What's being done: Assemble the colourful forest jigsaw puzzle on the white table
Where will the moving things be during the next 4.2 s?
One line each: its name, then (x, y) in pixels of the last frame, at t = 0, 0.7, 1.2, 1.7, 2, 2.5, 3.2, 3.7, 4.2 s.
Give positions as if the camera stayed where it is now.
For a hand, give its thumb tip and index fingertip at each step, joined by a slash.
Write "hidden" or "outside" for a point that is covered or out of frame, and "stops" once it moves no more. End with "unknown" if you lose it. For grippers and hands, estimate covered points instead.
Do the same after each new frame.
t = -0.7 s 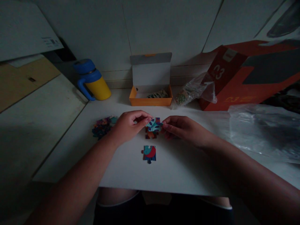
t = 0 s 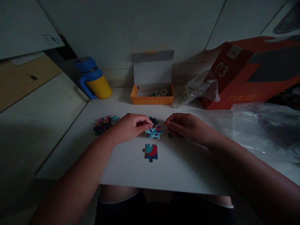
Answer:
red and teal puzzle piece: (151, 152) (151, 152) (151, 152) (151, 162) (147, 165) stops
teal leaf puzzle piece: (153, 132) (146, 142) (139, 148) stops
orange and teal puzzle piece with yellow leaves: hidden hidden hidden (125, 129) (125, 127) (128, 124) (153, 129) (172, 122) (166, 135)
left hand: (151, 126)/(154, 127) (145, 139)/(145, 141) (145, 135)/(144, 137) (124, 125)/(120, 118) (126, 137)/(129, 126) (129, 127)/(132, 125) (151, 131)/(158, 117) (150, 119)/(153, 115) (150, 128)/(150, 127)
right hand: (166, 124)/(168, 128) (167, 128)/(168, 130) (166, 139)/(163, 138) (160, 156)/(154, 150) (157, 161)/(152, 157) (161, 144)/(156, 140) (168, 127)/(165, 124) (175, 120)/(172, 117) (167, 131)/(166, 128)

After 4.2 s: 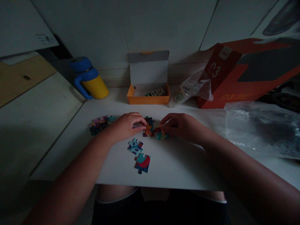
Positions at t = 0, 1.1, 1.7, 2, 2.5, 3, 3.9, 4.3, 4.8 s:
teal leaf puzzle piece: (135, 147) (135, 147) (135, 148) (135, 146) (135, 140) (139, 137) (139, 140) stops
orange and teal puzzle piece with yellow leaves: (162, 134) (149, 140) stops
reddish-brown puzzle piece: hidden hidden hidden hidden hidden hidden (121, 130) (121, 130) (134, 123)
left hand: (145, 127)/(146, 126) (143, 132)/(149, 132) (137, 142)/(138, 137) (133, 154)/(136, 143) (135, 149)/(136, 138) (139, 144)/(142, 134) (120, 117)/(122, 116) (124, 135)/(124, 125) (134, 123)/(135, 120)
right hand: (163, 130)/(162, 127) (152, 147)/(148, 137) (153, 144)/(149, 136) (152, 144)/(148, 135) stops

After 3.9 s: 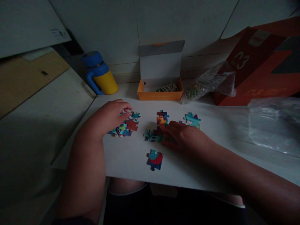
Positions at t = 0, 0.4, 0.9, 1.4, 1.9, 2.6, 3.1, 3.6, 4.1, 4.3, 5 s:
reddish-brown puzzle piece: (132, 126) (132, 126) (145, 119) (150, 123) (150, 123) (149, 119) (151, 121) (152, 125) stops
left hand: (131, 113)/(132, 111) (135, 131)/(134, 121) (145, 119)/(146, 116) (148, 122)/(152, 116) (148, 124)/(153, 118) (150, 115)/(155, 116) (155, 124)/(159, 118) (154, 122)/(163, 122) (156, 125)/(165, 123) (153, 125)/(159, 119) (143, 108)/(148, 108)

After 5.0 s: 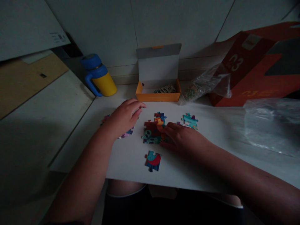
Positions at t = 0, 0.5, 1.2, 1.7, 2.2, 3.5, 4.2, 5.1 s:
dark blue, purple and green puzzle piece: hidden (127, 124) (155, 117) (177, 119) (196, 121) (213, 119) (202, 120) (200, 128)
white rabbit puzzle section: (189, 122) (189, 122) (189, 122) (189, 122) (189, 122) (189, 122) (190, 127) (185, 134)
left hand: (141, 110)/(146, 109) (133, 131)/(132, 121) (154, 119)/(154, 113) (163, 119)/(159, 117) (168, 122)/(166, 120) (173, 144)/(181, 135) (154, 123)/(155, 121) (153, 131)/(155, 125)
right hand: (164, 141)/(159, 131) (163, 141)/(158, 129) (166, 130)/(164, 125) (209, 90)/(199, 104) (179, 122)/(180, 123) (204, 116)/(204, 119) (192, 119)/(190, 118) (187, 124)/(187, 122)

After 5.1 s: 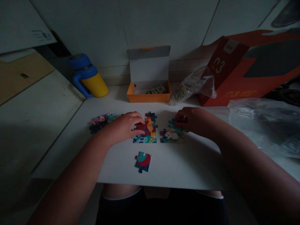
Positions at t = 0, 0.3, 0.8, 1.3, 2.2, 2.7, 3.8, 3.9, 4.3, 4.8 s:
pink flower puzzle piece: (111, 131) (111, 131) (111, 131) (112, 132) (145, 130) (156, 125) (165, 117) (164, 117) (170, 112) (168, 124)
pink and purple puzzle piece: hidden hidden hidden hidden hidden hidden (112, 129) (112, 128) (112, 128) (127, 114)
left hand: (144, 132)/(146, 126) (142, 129)/(144, 124) (106, 111)/(103, 112) (116, 135)/(119, 128) (149, 136)/(154, 118) (154, 129)/(156, 117) (115, 130)/(117, 126) (116, 128)/(116, 126) (116, 128)/(113, 125) (125, 112)/(122, 112)
right hand: (177, 124)/(177, 122) (181, 126)/(181, 125) (178, 119)/(181, 121) (178, 118)/(181, 119) (161, 127)/(158, 123) (157, 128)/(158, 124) (165, 119)/(165, 119) (165, 118)/(165, 119) (169, 112)/(170, 113) (167, 123)/(166, 119)

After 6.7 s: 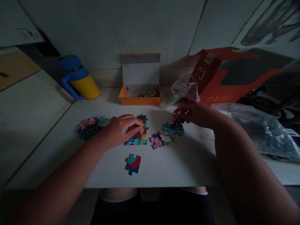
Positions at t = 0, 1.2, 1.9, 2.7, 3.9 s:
pink flower puzzle piece: (156, 141) (156, 141) (176, 112) (175, 114) (174, 115)
left hand: (140, 128)/(141, 130) (139, 129)/(141, 131) (139, 130)/(140, 132) (137, 127)/(137, 129) (117, 125)/(114, 124)
right hand: (177, 116)/(175, 115) (159, 149)/(156, 138) (176, 112)/(174, 109) (174, 113)/(175, 114) (171, 112)/(173, 113)

